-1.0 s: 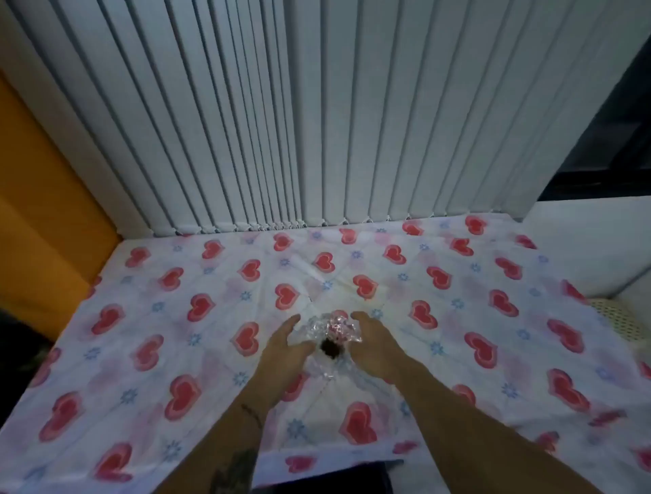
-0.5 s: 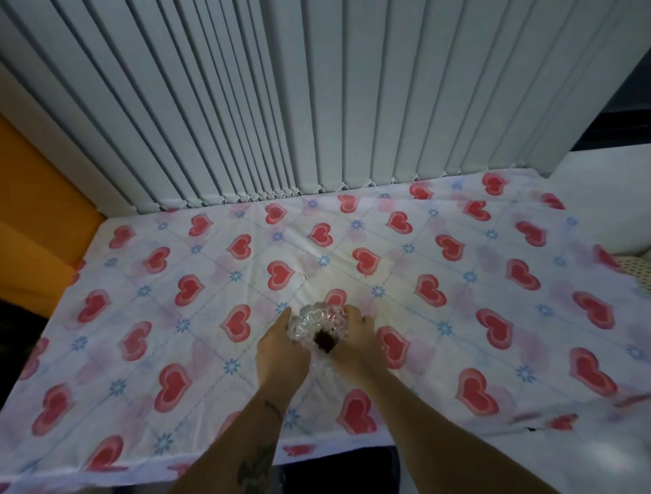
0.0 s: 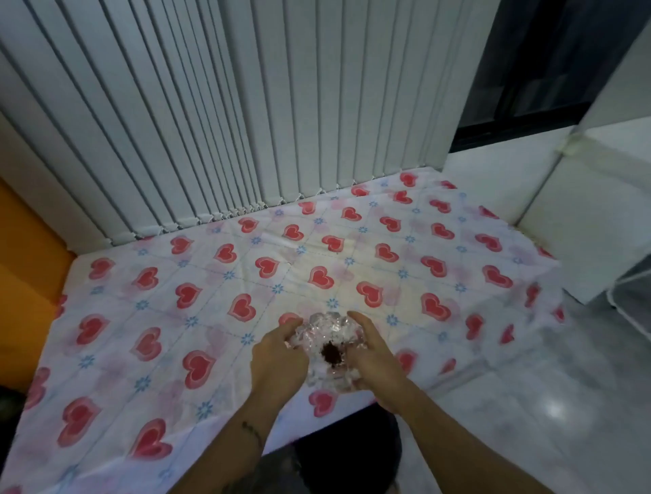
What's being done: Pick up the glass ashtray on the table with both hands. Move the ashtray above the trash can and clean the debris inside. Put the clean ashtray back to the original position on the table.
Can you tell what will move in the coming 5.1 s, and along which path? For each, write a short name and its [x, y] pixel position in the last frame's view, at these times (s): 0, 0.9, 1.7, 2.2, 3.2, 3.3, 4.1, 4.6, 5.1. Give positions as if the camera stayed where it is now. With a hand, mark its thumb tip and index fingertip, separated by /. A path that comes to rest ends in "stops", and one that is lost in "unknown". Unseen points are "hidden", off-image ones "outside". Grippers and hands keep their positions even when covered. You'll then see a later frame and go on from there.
glass ashtray: [329, 349] [366, 475] [354, 456] [355, 450] [360, 453] [363, 454] [360, 468] [375, 476] [407, 484]
black lined trash can: [348, 453] [348, 453] [346, 442] [374, 463] [364, 457] stops
left hand: [299, 343]/[303, 318] [344, 465]/[347, 454] [307, 464]/[294, 431] [326, 466]/[319, 430] [349, 453]/[360, 440] [347, 452]/[357, 435] [340, 474]/[353, 443] [364, 468]/[369, 462] [388, 458]/[397, 434]
right hand: [345, 351]/[341, 314] [377, 490]/[375, 447] [365, 463]/[364, 439] [368, 464]/[359, 439] [371, 464]/[367, 442] [374, 462]/[374, 435] [370, 474]/[369, 447] [386, 486]/[381, 478] [436, 485]/[430, 445]

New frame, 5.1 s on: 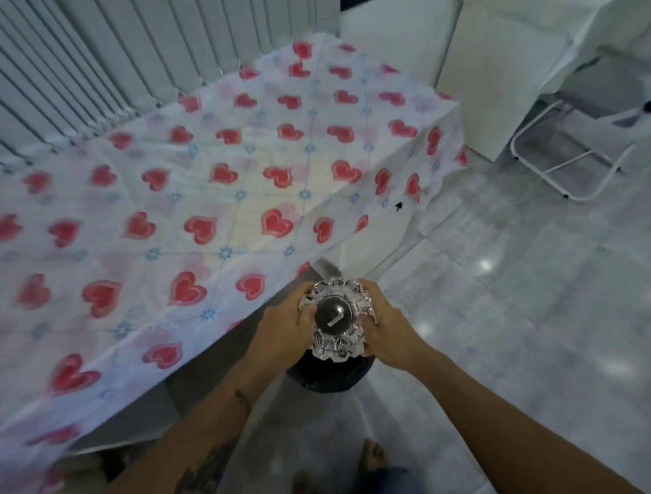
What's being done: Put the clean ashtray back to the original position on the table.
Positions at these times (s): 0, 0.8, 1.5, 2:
glass ashtray: [336, 318] [279, 200] [279, 148] [273, 147]
left hand: [313, 302]/[319, 283] [240, 195]/[245, 164] [260, 156]/[257, 134] [256, 153]/[258, 139]
right hand: [362, 311]/[352, 282] [312, 177]/[297, 161] [300, 143]/[287, 126] [293, 145]/[285, 126]

